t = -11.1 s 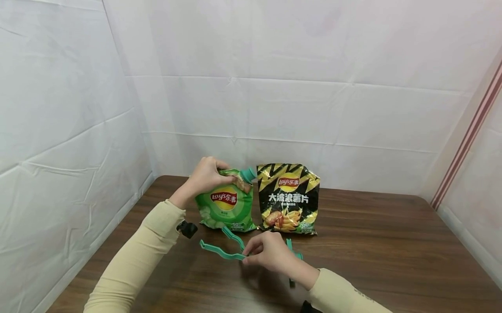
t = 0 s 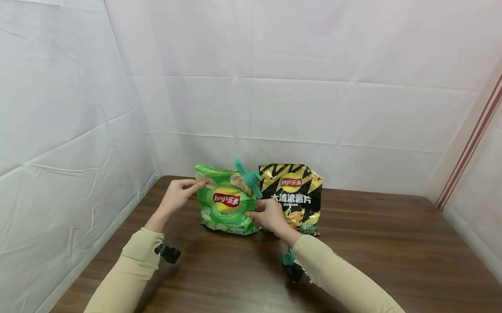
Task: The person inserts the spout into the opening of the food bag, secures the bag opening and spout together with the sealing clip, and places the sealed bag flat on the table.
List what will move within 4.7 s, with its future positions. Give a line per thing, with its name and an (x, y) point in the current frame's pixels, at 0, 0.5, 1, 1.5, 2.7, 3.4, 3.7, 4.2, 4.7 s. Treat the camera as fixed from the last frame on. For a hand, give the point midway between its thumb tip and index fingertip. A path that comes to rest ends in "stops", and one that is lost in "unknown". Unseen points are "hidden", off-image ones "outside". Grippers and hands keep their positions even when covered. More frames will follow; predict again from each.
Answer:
teal hinged sealing clip: (249, 178) (246, 176) (246, 173) (247, 175) (249, 189) stops
teal capped pour spout: (253, 177) (250, 173) (250, 171) (251, 172) (253, 187) stops
left hand: (203, 185) (198, 189) (205, 205) (203, 204) (200, 199) (201, 197) (203, 192) (218, 193) (237, 196)
right hand: (245, 212) (242, 209) (241, 206) (240, 204) (239, 208) (238, 210) (239, 207) (243, 206) (260, 208)

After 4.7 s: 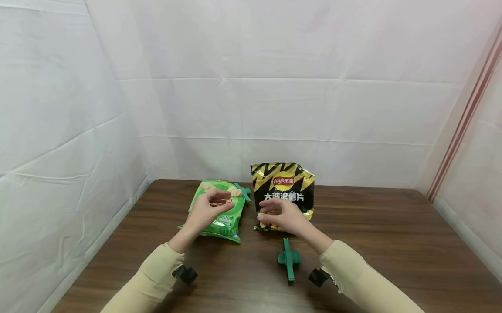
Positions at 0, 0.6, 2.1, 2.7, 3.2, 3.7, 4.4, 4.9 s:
teal hinged sealing clip: (289, 259) (289, 259) (289, 259) (289, 259) (288, 259) (287, 256) (288, 243) (289, 240)
teal capped pour spout: (290, 257) (290, 257) (290, 257) (290, 258) (290, 258) (289, 255) (289, 242) (289, 238)
left hand: (230, 197) (249, 208) (268, 225) (268, 224) (268, 223) (267, 222) (269, 219) (272, 218)
right hand: (254, 208) (269, 216) (289, 247) (289, 253) (289, 251) (287, 247) (287, 233) (286, 229)

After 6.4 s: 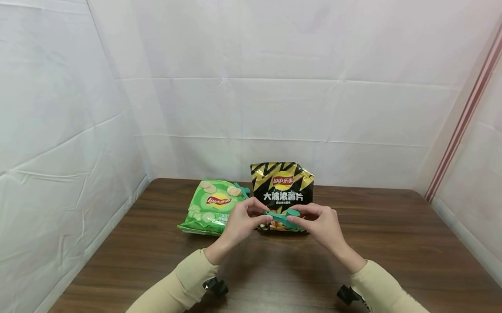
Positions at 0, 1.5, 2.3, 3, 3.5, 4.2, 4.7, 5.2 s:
teal hinged sealing clip: (283, 220) (284, 236) (284, 250) (286, 263) (285, 265) stops
teal capped pour spout: (291, 217) (288, 230) (283, 239) (289, 236) (292, 235) (293, 232) (296, 230) (299, 228)
left hand: (265, 211) (260, 224) (258, 236) (257, 245) (253, 249) (252, 255) (252, 241) (248, 201)
right hand: (283, 211) (278, 222) (274, 231) (283, 226) (286, 226) (289, 223) (291, 221) (294, 219)

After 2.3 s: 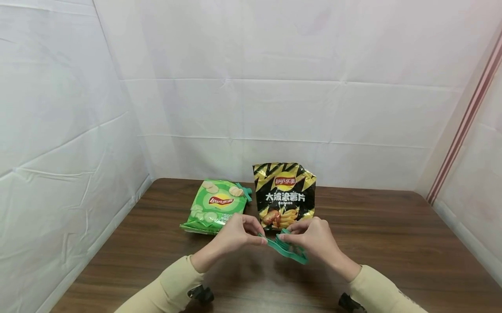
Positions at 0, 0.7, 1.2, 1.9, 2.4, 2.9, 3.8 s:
teal hinged sealing clip: (286, 250) (288, 263) (287, 265) stops
teal capped pour spout: (285, 239) (291, 236) (294, 236) (295, 232) (298, 231) (301, 228) (305, 226)
left hand: (261, 236) (259, 245) (255, 249) (254, 254) (254, 241) (250, 201) (254, 170)
right hand: (277, 231) (285, 226) (288, 226) (291, 223) (293, 222) (296, 219) (301, 218)

